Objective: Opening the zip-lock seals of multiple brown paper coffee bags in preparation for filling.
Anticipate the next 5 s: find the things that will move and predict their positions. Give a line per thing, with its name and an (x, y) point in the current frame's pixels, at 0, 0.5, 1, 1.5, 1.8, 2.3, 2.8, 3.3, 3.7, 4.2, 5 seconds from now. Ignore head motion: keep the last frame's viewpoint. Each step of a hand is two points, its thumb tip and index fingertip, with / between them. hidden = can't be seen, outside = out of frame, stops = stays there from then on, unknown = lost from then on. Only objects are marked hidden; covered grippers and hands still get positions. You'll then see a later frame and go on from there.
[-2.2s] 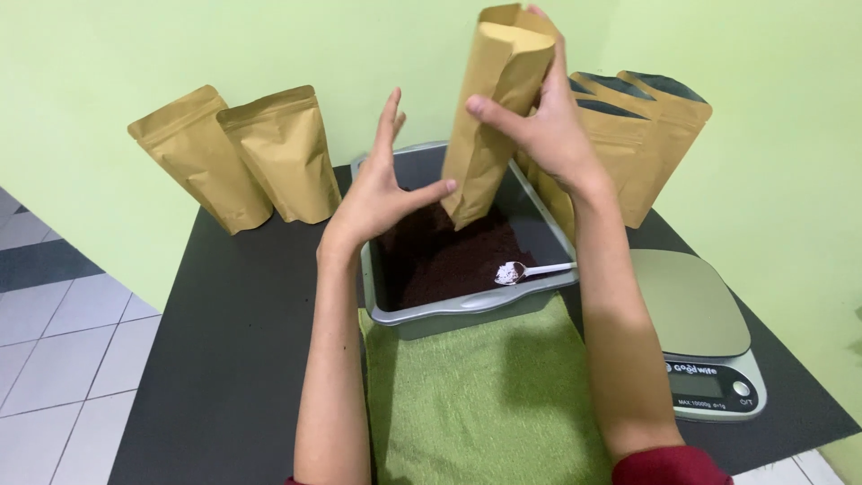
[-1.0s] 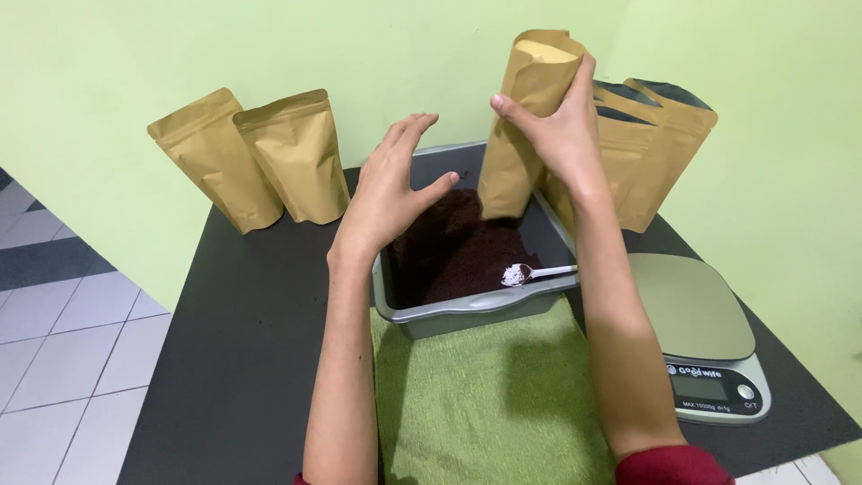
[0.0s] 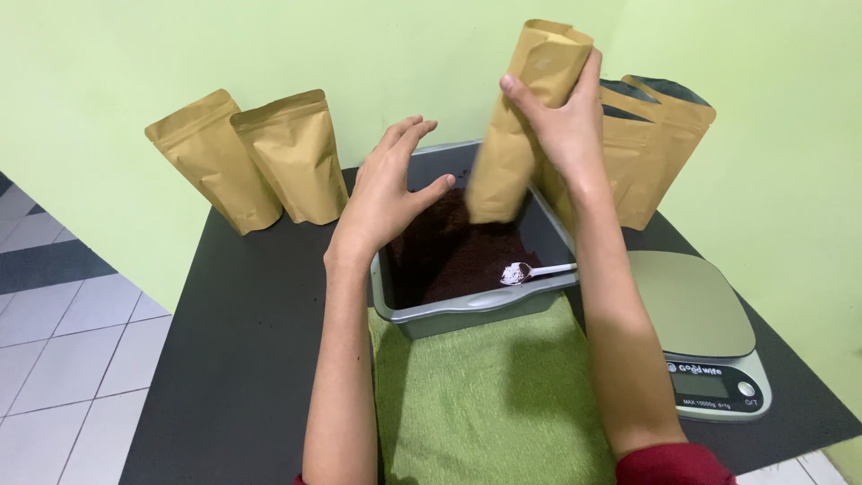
brown paper coffee bag: (523, 121) (525, 119) (513, 115) (515, 136) (508, 162) (803, 146) (709, 144) (691, 138) stops
brown paper coffee bag: (295, 158) (295, 158) (295, 158) (295, 158) (295, 158) (295, 158) (295, 158) (295, 158) (293, 152) (299, 226) (562, 399)
left hand: (451, 175)/(435, 125) (452, 179)/(435, 125) (470, 190)/(431, 110) (481, 184)/(462, 74) (467, 144)/(540, 92) (464, 113)/(414, 29) (380, 115)/(327, 29) (254, 134)/(210, 88) (238, 139)/(241, 151) (200, 144)/(211, 182) (632, 336)/(598, 364)
right hand: (503, 75)/(557, 48) (499, 77)/(554, 51) (490, 80)/(546, 39) (633, 82)/(503, 43) (569, 184)/(576, 168) (827, 205)/(843, 211) (682, 190)/(682, 189) (671, 202)/(702, 177) (764, 237)/(775, 212) (769, 297)/(763, 293) (610, 350)/(627, 310)

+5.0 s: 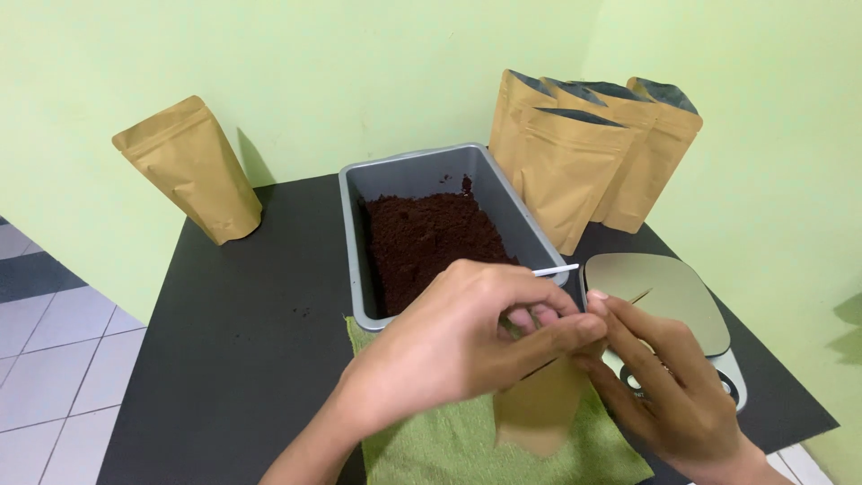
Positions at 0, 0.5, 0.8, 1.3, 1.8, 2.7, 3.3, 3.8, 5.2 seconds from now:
brown paper coffee bag: (541, 401) (554, 399) (570, 398) (581, 409) (575, 389) (570, 282) (522, 153) (546, 169) (446, 125)
left hand: (601, 339)/(571, 367) (609, 358)/(592, 372) (585, 361)/(570, 384) (589, 369)/(552, 381) (564, 324)/(529, 350) (572, 368)/(594, 224) (560, 199)/(499, 141) (504, 219)/(409, 83) (435, 178)/(427, 152)
right hand: (586, 351)/(601, 312) (592, 349)/(616, 348) (631, 369)/(614, 367) (620, 406)/(618, 369) (646, 381)/(621, 396) (679, 210)/(656, 239) (564, 220)/(513, 220) (642, 144)/(634, 145) (444, 105)/(474, 29)

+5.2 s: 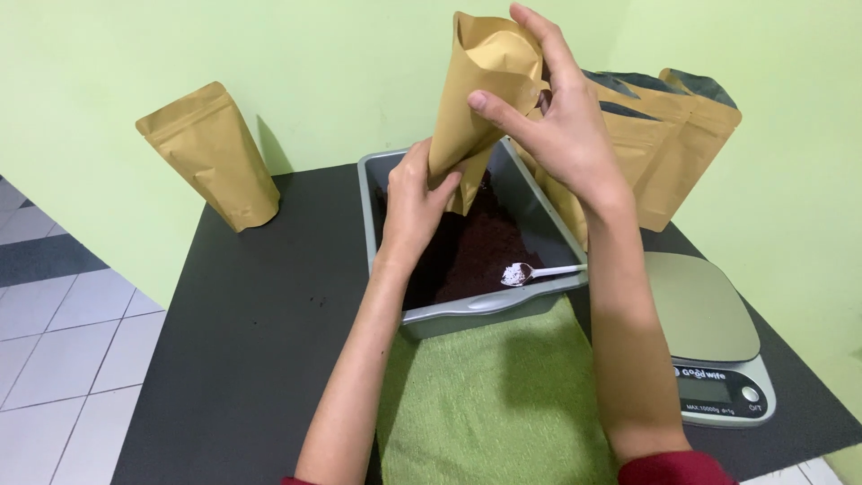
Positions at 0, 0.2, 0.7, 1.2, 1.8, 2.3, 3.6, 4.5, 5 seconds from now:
brown paper coffee bag: (478, 115) (475, 111) (481, 122) (523, 110) (516, 119) (511, 115) (480, 131) (521, 124) (510, 114)
left hand: (457, 171)/(450, 143) (449, 173)/(439, 123) (469, 173)/(440, 113) (448, 155)/(423, 105) (449, 162)/(436, 115) (497, 181)/(448, 113) (507, 181)/(464, 115) (458, 146)/(443, 97) (512, 209)/(442, 87)
right hand: (474, 94)/(509, 12) (471, 127)/(497, 20) (466, 158)/(497, 22) (490, 80)/(558, 19) (501, 72)/(564, 39) (502, 69)/(550, 33) (471, 149)/outside (523, 56)/(590, 18) (509, 67)/(558, 6)

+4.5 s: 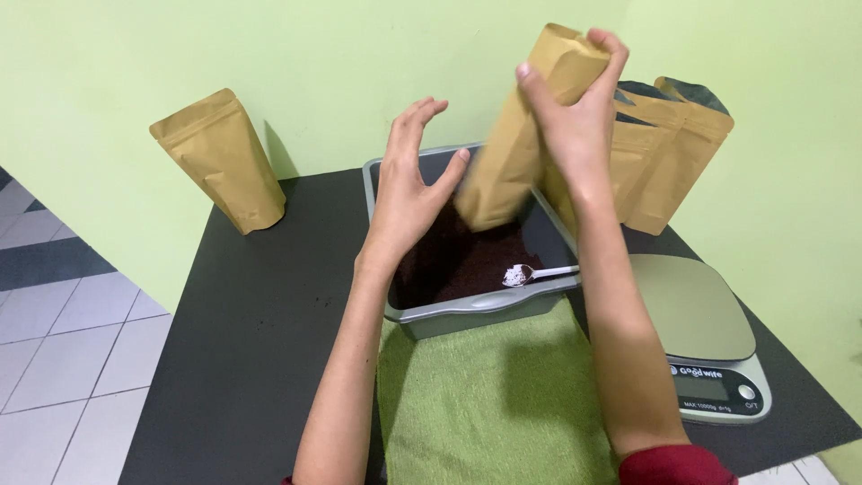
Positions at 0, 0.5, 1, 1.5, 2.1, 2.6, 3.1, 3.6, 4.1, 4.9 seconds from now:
brown paper coffee bag: (523, 129) (511, 119) (465, 148) hidden (695, 167) (672, 172) stops
brown paper coffee bag: (221, 160) (221, 160) (221, 160) (221, 160) (221, 160) (221, 160) (221, 160) (222, 155) hidden (564, 390)
left hand: (462, 150)/(447, 104) (514, 210)/(447, 93) (427, 142)/(451, 82) (404, 137)/(503, 63) (353, 88)/outside (230, 149)/(161, 103) (224, 170)/(188, 161) (205, 150)/(190, 160) (160, 72)/(127, 155) (635, 402)/(566, 369)
right hand: (524, 64)/(587, 29) (511, 74)/(557, 18) (534, 130)/(518, 116) (729, 203)/(723, 181) (700, 198)/(694, 180) (679, 199)/(682, 213) (695, 210)/(696, 202) (843, 274)/(822, 262) (797, 305)/(782, 301) (608, 343)/(606, 293)

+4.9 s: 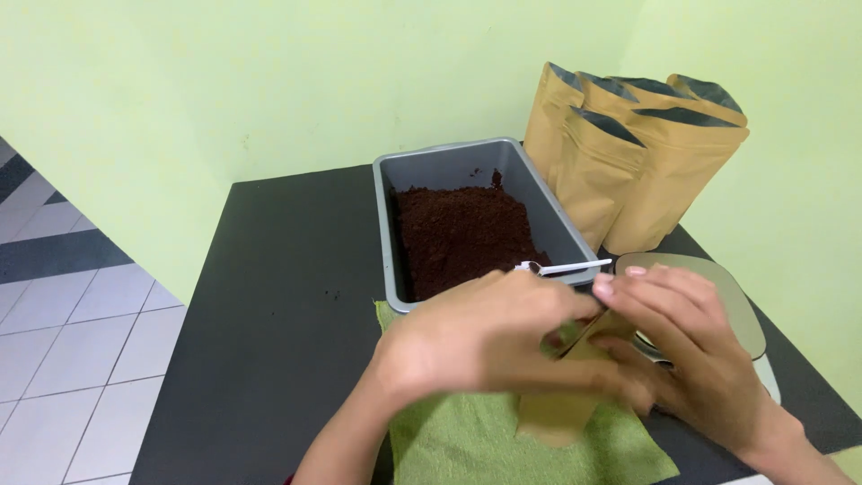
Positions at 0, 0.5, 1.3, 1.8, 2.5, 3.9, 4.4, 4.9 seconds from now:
brown paper coffee bag: (566, 384) (577, 383) (583, 391) (594, 397) (603, 345) (571, 154) (514, 135) (470, 110)
left hand: (629, 392)/(566, 362) (632, 362)/(576, 376) (598, 348)/(569, 349) (623, 333)/(576, 337) (588, 243)/(589, 260) (550, 218)/(432, 65) (495, 213)/(459, 127) (475, 183)/(435, 133)
right hand: (609, 339)/(608, 290) (632, 339)/(632, 327) (633, 357)/(623, 349) (694, 329)/(647, 332) (670, 286)/(675, 301) (669, 161)/(653, 160) (518, 116)/(556, 49) (450, 84)/(493, 18)

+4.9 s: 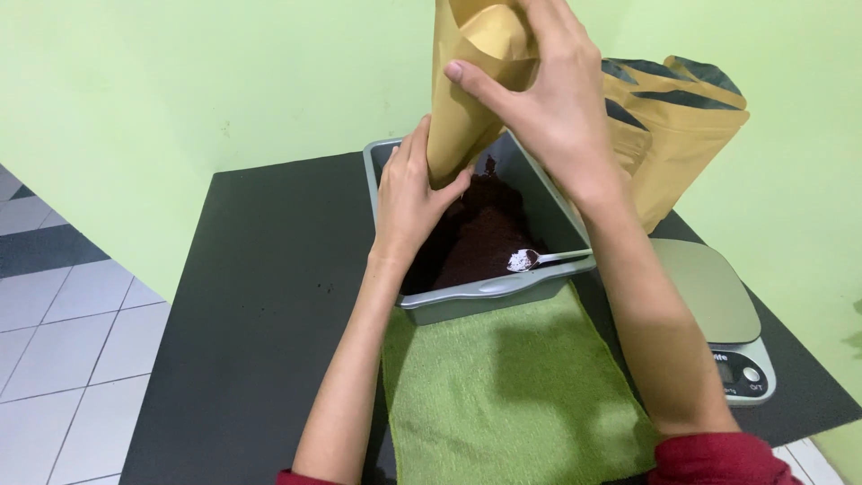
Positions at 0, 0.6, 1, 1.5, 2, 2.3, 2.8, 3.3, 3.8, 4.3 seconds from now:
brown paper coffee bag: (471, 88) (478, 99) (514, 79) (536, 90) (535, 94) (537, 87) (528, 97) (528, 55) (383, 91) (406, 72)
left hand: (471, 169)/(427, 116) (465, 182)/(434, 101) (473, 164)/(411, 78) (438, 136)/(425, 91) (439, 145)/(438, 112) (439, 145)/(440, 114) (443, 149)/(445, 122) (417, 118)/(433, 162) (410, 117)/(408, 101) (446, 140)/(322, 58)
right hand: (448, 60)/outside (481, 141)/(508, 28) (494, 84)/(529, 28) (510, 62)/(598, 17) (508, 68)/(592, 34) (511, 62)/(587, 25) (513, 60)/(583, 26) (477, 114)/outside (464, 151)/(403, 108) (454, 13)/(470, 32)

